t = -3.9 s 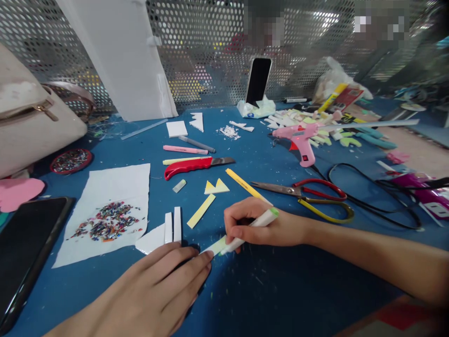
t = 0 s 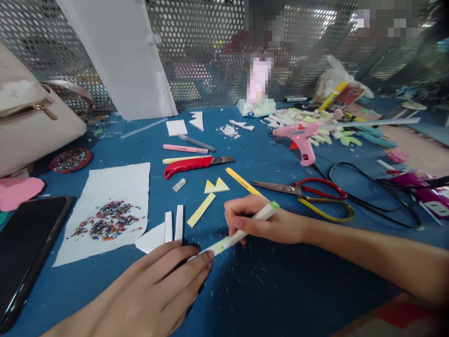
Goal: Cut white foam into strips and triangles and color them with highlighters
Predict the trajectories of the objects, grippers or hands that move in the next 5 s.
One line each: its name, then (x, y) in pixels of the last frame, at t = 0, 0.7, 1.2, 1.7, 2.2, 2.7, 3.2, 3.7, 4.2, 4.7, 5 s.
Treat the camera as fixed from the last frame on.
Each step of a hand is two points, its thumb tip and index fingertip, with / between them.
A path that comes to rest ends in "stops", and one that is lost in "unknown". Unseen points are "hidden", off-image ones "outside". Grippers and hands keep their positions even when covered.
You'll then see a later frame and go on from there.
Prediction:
white highlighter with green end: (250, 226) (249, 222) (251, 222) (253, 228) (253, 229) (255, 222) (250, 216) (247, 221) (244, 221) (257, 222) (258, 220)
white foam strip with green coloring: (212, 251) (212, 251) (212, 252) (211, 251) (212, 253) (210, 249) (210, 254) (215, 251) (214, 250) (218, 249) (222, 247)
left hand: (197, 290)/(216, 269) (197, 290)/(216, 270) (198, 293)/(215, 270) (198, 291)/(212, 269) (201, 295)/(219, 271) (199, 292)/(218, 271) (196, 333)/(224, 304) (204, 318)/(230, 289) (215, 330)/(233, 281) (212, 327)/(226, 279) (212, 313)/(225, 270)
right hand: (227, 228)/(238, 237) (226, 224)/(236, 233) (227, 225)/(238, 234) (228, 232)/(240, 240) (230, 234)/(239, 239) (234, 221)/(236, 230) (232, 217)/(222, 217) (229, 228)/(219, 222) (230, 230)/(216, 220) (234, 225)/(229, 221) (236, 217)/(243, 229)

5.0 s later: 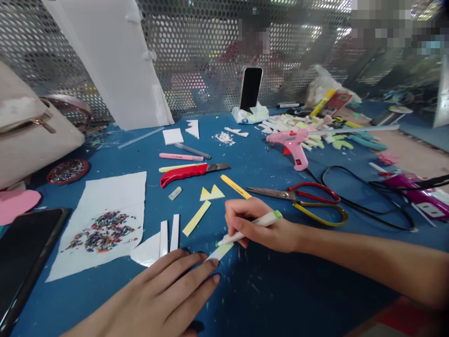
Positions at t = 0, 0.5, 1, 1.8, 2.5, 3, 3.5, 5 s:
left hand: (207, 326)/(220, 280) (199, 293)/(218, 275) (200, 307)/(219, 277) (209, 314)/(219, 277) (208, 312)/(218, 276) (207, 315)/(217, 279) (208, 313)/(217, 280) (202, 306)/(217, 280)
right hand: (228, 225)/(236, 237) (224, 228)/(239, 240) (225, 229)/(240, 243) (227, 232)/(241, 247) (227, 228)/(238, 244) (225, 234)/(240, 247) (224, 238)/(232, 242) (222, 236)/(234, 248)

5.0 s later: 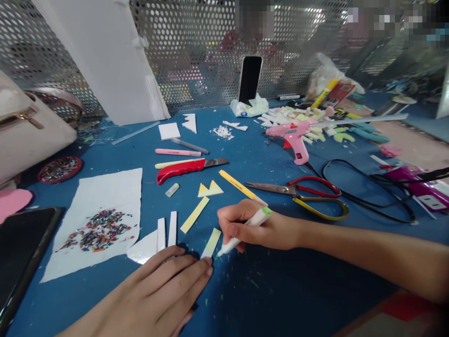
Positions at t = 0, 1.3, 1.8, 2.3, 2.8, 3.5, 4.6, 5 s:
right hand: (220, 234)/(232, 245) (219, 227)/(228, 237) (220, 223)/(228, 236) (220, 226)/(231, 240) (219, 235)/(231, 244) (219, 244)/(220, 243) (220, 233)/(227, 242) (222, 228)/(232, 244)

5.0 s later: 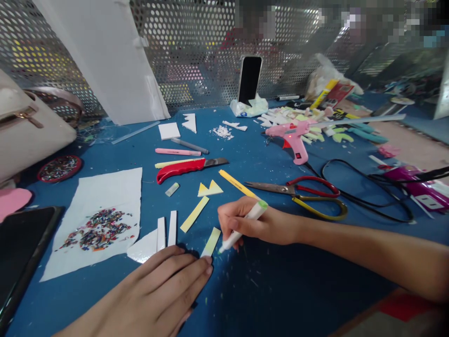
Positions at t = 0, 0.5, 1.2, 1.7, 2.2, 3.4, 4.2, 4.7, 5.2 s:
white highlighter with green end: (243, 227) (243, 222) (242, 219) (240, 216) (242, 216) (242, 213) (244, 212) (243, 210) (244, 206)
right hand: (221, 227)/(231, 243) (221, 221)/(229, 237) (221, 219)/(229, 234) (221, 215)/(229, 232) (223, 213)/(231, 231) (220, 208)/(228, 224) (222, 203)/(230, 225) (223, 199)/(230, 221) (223, 191)/(231, 218)

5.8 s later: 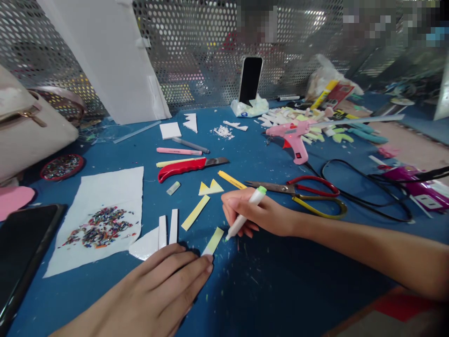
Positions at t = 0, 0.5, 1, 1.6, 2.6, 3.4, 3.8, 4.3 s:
left hand: (198, 295)/(218, 272) (194, 298)/(216, 276) (197, 302)/(216, 274) (201, 315)/(211, 291) (201, 300)/(214, 267) (204, 294)/(215, 267) (204, 295)/(215, 268) (204, 299)/(214, 268)
right hand: (223, 201)/(234, 225) (225, 197)/(234, 221) (226, 195)/(236, 222) (228, 207)/(234, 227) (222, 217)/(232, 235) (224, 214)/(233, 234) (226, 210)/(233, 232) (224, 205)/(234, 230)

